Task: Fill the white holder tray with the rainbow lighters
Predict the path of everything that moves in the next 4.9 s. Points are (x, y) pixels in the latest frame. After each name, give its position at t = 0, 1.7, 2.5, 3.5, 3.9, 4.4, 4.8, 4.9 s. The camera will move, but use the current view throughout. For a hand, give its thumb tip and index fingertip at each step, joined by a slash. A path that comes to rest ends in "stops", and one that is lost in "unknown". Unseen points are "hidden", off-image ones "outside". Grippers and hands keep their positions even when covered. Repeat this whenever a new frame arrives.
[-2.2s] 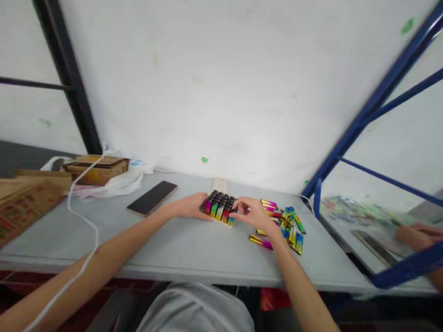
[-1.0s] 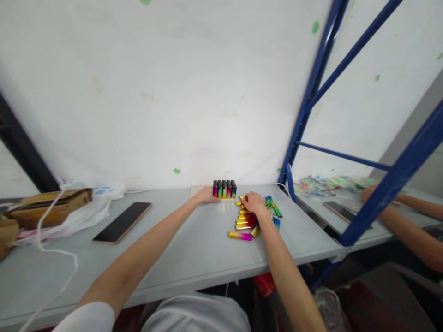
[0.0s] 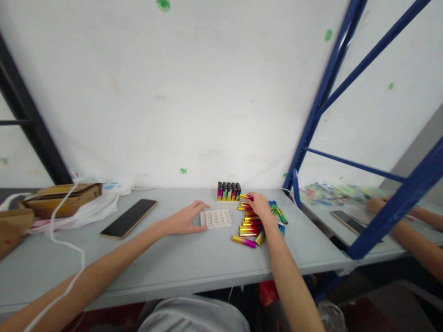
magenta and gold lighter: (245, 197) (215, 201) (197, 205) stops
right hand: (247, 200)/(245, 198) (214, 196)/(215, 198) (220, 201)/(220, 199) (257, 222)/(255, 220) (255, 219)/(252, 217) (258, 208)/(257, 208) (284, 217)/(286, 216) (283, 220)/(287, 219)

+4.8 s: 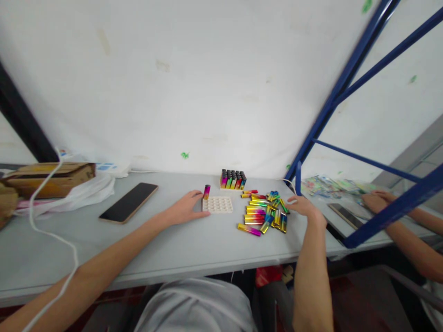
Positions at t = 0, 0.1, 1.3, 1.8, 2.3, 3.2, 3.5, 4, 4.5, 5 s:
silver and gold lighter: hidden hidden (248, 186) (214, 190) (220, 186) (208, 198) (208, 198) (207, 195) stops
left hand: (210, 213)/(208, 198) (210, 213)/(208, 198) (210, 213)/(208, 198) (211, 213)/(208, 199) (211, 214)/(209, 199) (216, 218)/(211, 204) (216, 220)/(211, 204) (207, 213)/(205, 198) (206, 209)/(202, 195) (207, 209)/(202, 196)
right hand: (285, 206)/(286, 205) (284, 209)/(287, 208) (247, 183)/(245, 182) (220, 186)/(225, 197) (221, 185)/(224, 195) (213, 197)/(215, 201) (211, 199)/(214, 203) (262, 180)/(257, 185) (283, 193)/(283, 189) (283, 191)/(282, 193)

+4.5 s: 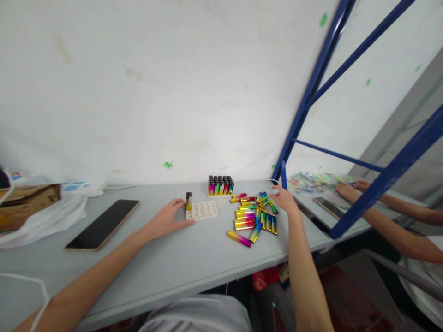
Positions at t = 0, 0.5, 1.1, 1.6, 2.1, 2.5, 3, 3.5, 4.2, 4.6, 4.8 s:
white holder tray: (203, 211) (203, 211) (203, 211) (205, 217) (208, 217) (209, 218) (208, 218) (208, 220) (211, 215) stops
green and gold lighter: hidden (275, 190) (230, 190) (216, 195) (218, 198) (220, 200) (206, 207) (199, 212) stops
left hand: (194, 220)/(190, 206) (195, 220)/(190, 207) (200, 225)/(195, 209) (202, 227)/(197, 210) stops
right hand: (271, 194)/(271, 191) (270, 192)/(271, 194) (223, 195)/(231, 198) (209, 200)/(212, 199) unknown

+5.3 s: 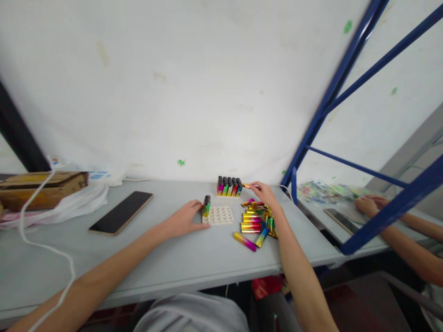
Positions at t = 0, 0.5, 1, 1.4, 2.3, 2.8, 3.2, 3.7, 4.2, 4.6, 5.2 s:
red and gold lighter: (250, 186) (230, 188) (230, 195) (224, 196) (206, 212) stops
silver and gold lighter: hidden hidden hidden hidden hidden hidden (250, 213) (240, 194) (225, 197) (225, 200) (214, 212)
right hand: (248, 185)/(249, 187) (228, 181)/(227, 190) (222, 193)/(227, 202) (215, 195)/(220, 202) (211, 209)/(218, 214) (251, 210)/(253, 209) (252, 216)/(253, 214) (241, 188)/(243, 193) (223, 187)/(228, 200) (223, 195)/(230, 205) (212, 202)/(222, 210)

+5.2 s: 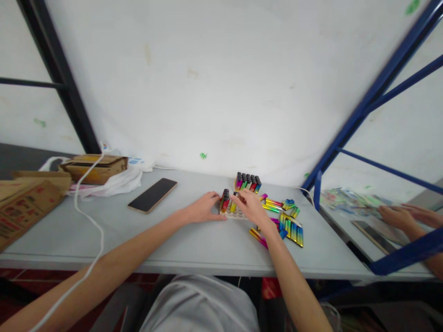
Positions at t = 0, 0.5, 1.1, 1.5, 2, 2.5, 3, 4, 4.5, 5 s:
silver and gold lighter: (234, 205) (227, 209) (224, 208) stops
green and gold lighter: hidden hidden hidden (268, 207) (267, 205) (262, 191) (244, 192) (244, 193) (233, 198) (231, 199)
right hand: (231, 195)/(240, 205) (224, 206)/(231, 214) (248, 199)/(249, 203) (276, 209)/(271, 206) (270, 209)/(268, 207) (262, 186)/(261, 189) (242, 184)/(237, 189) (235, 189)/(238, 200) (230, 196)/(234, 205) (230, 203)/(230, 205)

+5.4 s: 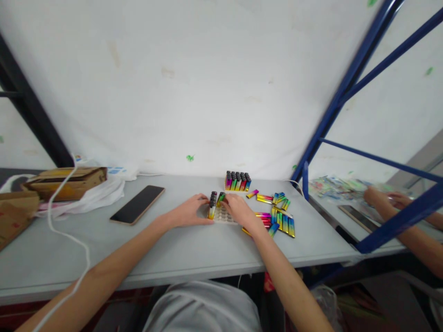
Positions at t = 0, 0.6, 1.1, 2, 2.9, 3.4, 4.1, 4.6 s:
magenta and gold lighter: (265, 198) (265, 198) (256, 197) (232, 194) (232, 193) (222, 204) (220, 203) (219, 205)
right hand: (222, 203)/(221, 204) (236, 201)/(234, 200) unknown

